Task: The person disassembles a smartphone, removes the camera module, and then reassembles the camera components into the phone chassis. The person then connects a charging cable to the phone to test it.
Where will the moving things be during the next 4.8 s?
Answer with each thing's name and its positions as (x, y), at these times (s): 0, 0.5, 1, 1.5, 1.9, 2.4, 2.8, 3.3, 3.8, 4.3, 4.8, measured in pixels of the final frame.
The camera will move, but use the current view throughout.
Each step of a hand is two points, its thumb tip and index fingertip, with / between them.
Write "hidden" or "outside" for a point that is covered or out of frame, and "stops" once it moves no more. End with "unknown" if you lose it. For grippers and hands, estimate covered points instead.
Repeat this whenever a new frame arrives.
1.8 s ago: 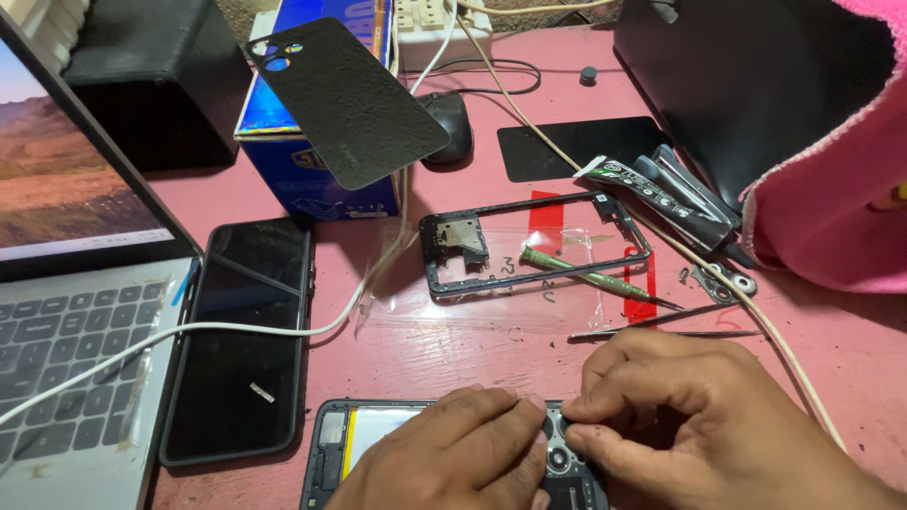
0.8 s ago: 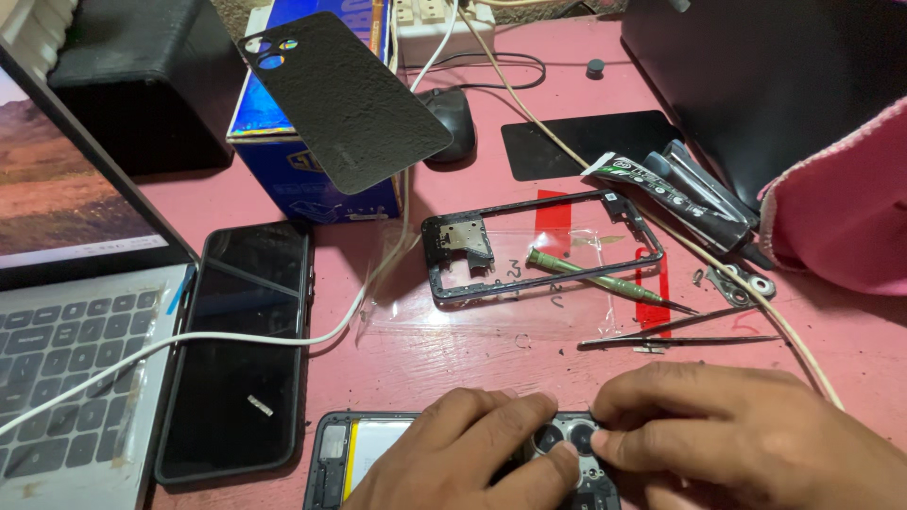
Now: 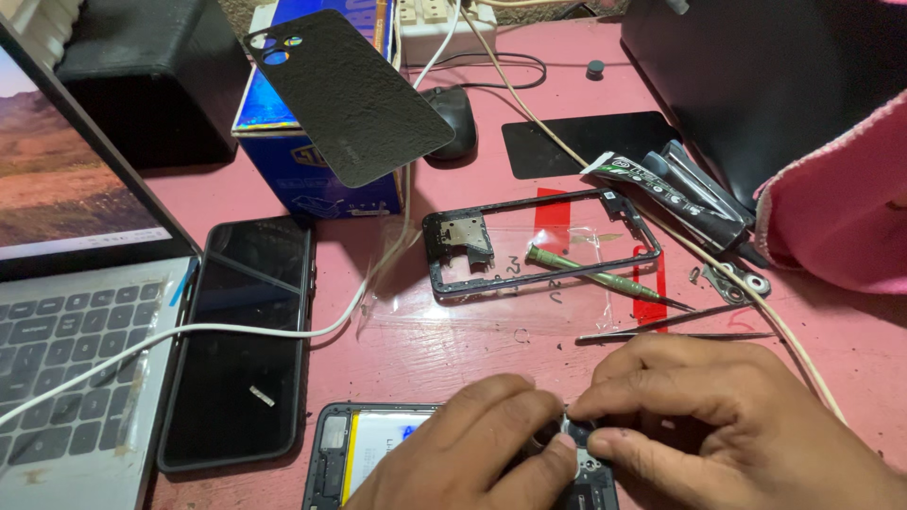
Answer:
silver camera lens cover with dark lenses: (571, 439) (578, 446) (581, 441) (563, 447) (566, 446) (602, 438) (598, 464) (591, 468) (574, 479) (627, 323) outside
left hand: (550, 490)/(566, 443) (536, 500)/(563, 446) (533, 497)/(565, 441) (532, 476)/(538, 402) outside/(544, 387) (510, 481)/(494, 366) outside/(556, 393) outside/(568, 396) outside/(577, 437) (410, 365)/(418, 304) (301, 292)/(301, 271)
right hand: (613, 450)/(587, 422) (602, 449)/(589, 437) (600, 422)/(587, 407) (606, 466)/(586, 423) (596, 483)/(586, 425) (669, 459)/(675, 444) (667, 486)/(673, 462) (660, 501)/(671, 475) outside/(628, 487) (658, 350)/(649, 330) outside

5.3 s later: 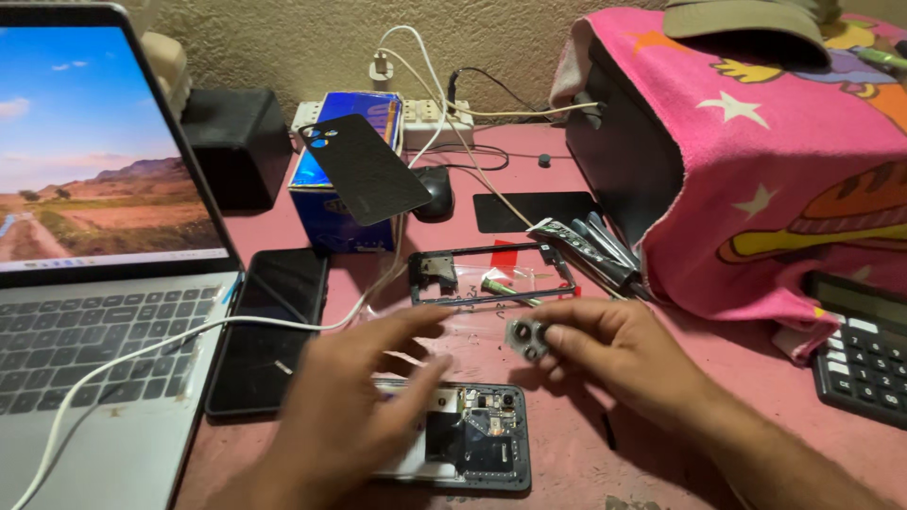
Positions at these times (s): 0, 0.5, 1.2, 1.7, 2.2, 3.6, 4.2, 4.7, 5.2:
silver camera lens cover with dark lenses: (527, 339) (442, 366) (439, 342) (426, 341) stops
grey camera lens bracket with white rings: (615, 314) (615, 314) (638, 313) (565, 361) (549, 403) (530, 396) (516, 388) (486, 419) (485, 415)
left hand: (448, 363)/(447, 308) (452, 363)/(460, 353) (436, 364)/(438, 336) (469, 426)/(497, 402) (463, 437)/(493, 392) (491, 416)/(482, 381) (431, 374)/(446, 344) (452, 404)/(459, 389) (459, 409)/(467, 392)
right hand: (554, 337)/(526, 326) (633, 290)/(632, 293) (654, 329)/(661, 312) (571, 382)/(549, 343) (550, 430)/(510, 387) (539, 435)/(507, 361) (529, 419)/(529, 378) (524, 437)/(506, 405) (519, 427)/(497, 385)

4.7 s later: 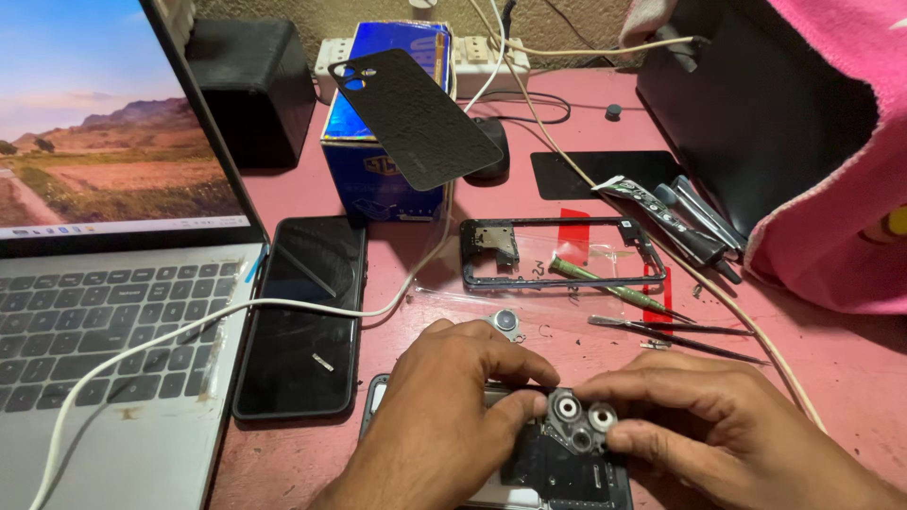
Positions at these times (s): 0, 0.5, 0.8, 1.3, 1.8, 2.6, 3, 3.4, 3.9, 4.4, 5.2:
grey camera lens bracket with white rings: (580, 422) (582, 420) (583, 418) (591, 420) (590, 420) (588, 425) (616, 408) (625, 417) (622, 411) (600, 411) (600, 423)
left hand: (544, 406)/(551, 386) (553, 413)/(559, 390) (571, 436)/(575, 394) (572, 444)/(584, 403) (565, 444)/(592, 401) (568, 459)/(588, 381) (616, 437)/(628, 394) (625, 446)/(635, 400) (607, 424)/(609, 381) (583, 415)/(588, 386) (570, 385)/(569, 370)
right hand: (622, 443)/(593, 401) (622, 435)/(592, 382) (639, 440)/(606, 391) (656, 422)/(633, 407) (652, 431)/(620, 397) (626, 452)/(619, 414) (670, 414)/(664, 343) (666, 421)/(674, 347) (699, 340)/(683, 324) (640, 439)/(619, 380) (625, 460)/(611, 401)

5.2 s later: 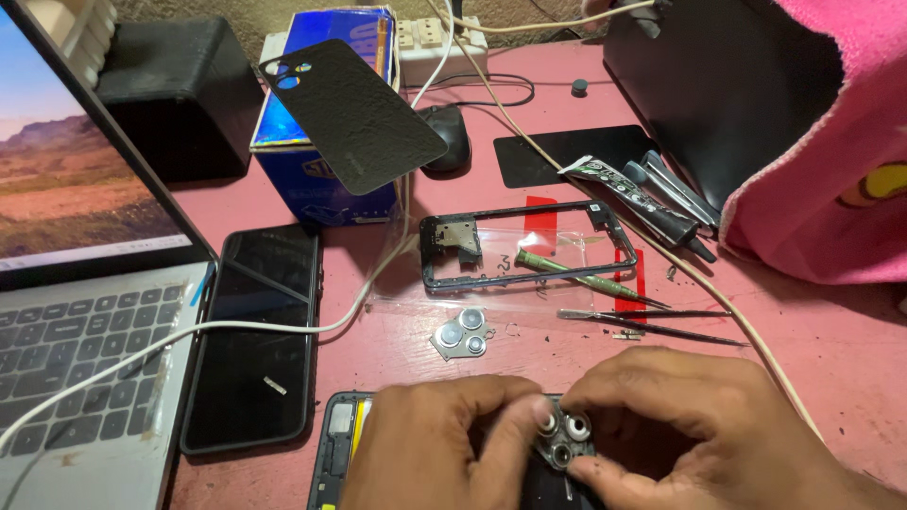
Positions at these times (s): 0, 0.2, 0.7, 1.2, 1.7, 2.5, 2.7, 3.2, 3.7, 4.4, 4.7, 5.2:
left hand: (527, 396)/(527, 379) (503, 401)/(508, 378) (506, 420)/(517, 390) (504, 421)/(514, 403) (521, 434)/(531, 403) (530, 451)/(555, 410) (530, 454)/(558, 411) (538, 450)/(554, 410) (538, 455)/(553, 423) (537, 465)/(533, 440) (532, 465)/(536, 436) (553, 444)/(544, 437)
right hand: (589, 471)/(571, 409) (582, 472)/(558, 419) (587, 461)/(561, 404) (588, 460)/(569, 413) (595, 439)/(574, 418) (618, 404)/(584, 399) (639, 423)/(605, 416) (626, 461)/(590, 421) (621, 469)/(590, 434) (622, 476)/(592, 446) (622, 469)/(597, 452) (606, 426)/(585, 411)

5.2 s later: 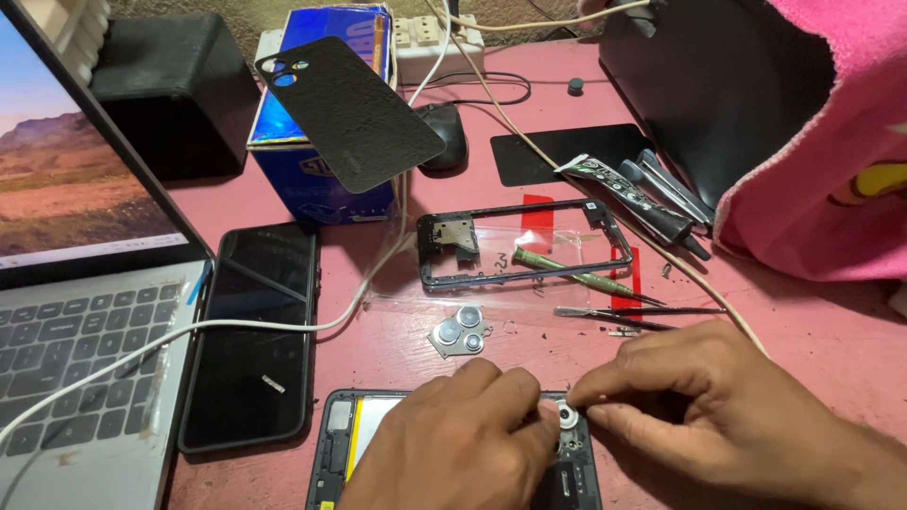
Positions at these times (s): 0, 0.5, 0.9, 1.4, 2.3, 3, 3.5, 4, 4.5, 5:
grey camera lens bracket with white rings: (567, 424) (565, 420) (562, 420) (545, 421) (613, 350) (599, 339) stops
left hand: (550, 437)/(541, 431) (537, 445)/(551, 415) (532, 446)/(546, 420) (523, 467)/(526, 394) (525, 471)/(557, 429) (523, 469)/(556, 446) (523, 468)/(549, 451) (524, 461)/(542, 444) (534, 463)/(542, 429) (544, 438)/(551, 415)
right hand: (603, 419)/(582, 405) (593, 428)/(585, 417) (588, 426)/(586, 416) (592, 456)/(558, 395) (638, 337)/(627, 293) (600, 427)/(586, 412) (599, 451)/(582, 432) (596, 453)/(573, 429) (594, 444)/(574, 424) (596, 439)/(574, 416)

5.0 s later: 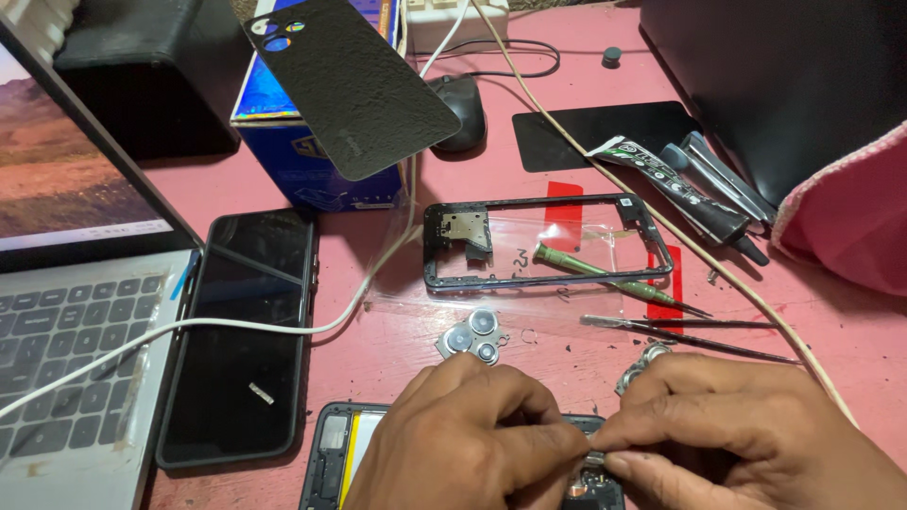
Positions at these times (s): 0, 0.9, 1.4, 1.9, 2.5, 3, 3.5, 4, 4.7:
small phone camera module: (594, 459) (594, 454) (592, 450) (593, 448) (592, 448) (595, 448) (592, 441) (592, 438) (591, 447)
left hand: (568, 476)/(577, 450) (575, 476)/(575, 448) (570, 463)/(570, 439) (574, 465)/(576, 442) (571, 467)/(572, 436) (575, 462)/(578, 428) (573, 463)/(569, 431) (568, 474)/(573, 447) (566, 468)/(578, 438)
right hand: (628, 475)/(602, 447) (629, 469)/(605, 441) (625, 467)/(600, 439) (624, 465)/(605, 439) (631, 461)/(602, 435) (624, 465)/(603, 436) (627, 450)/(610, 430) (641, 463)/(609, 430) (639, 467)/(611, 429)

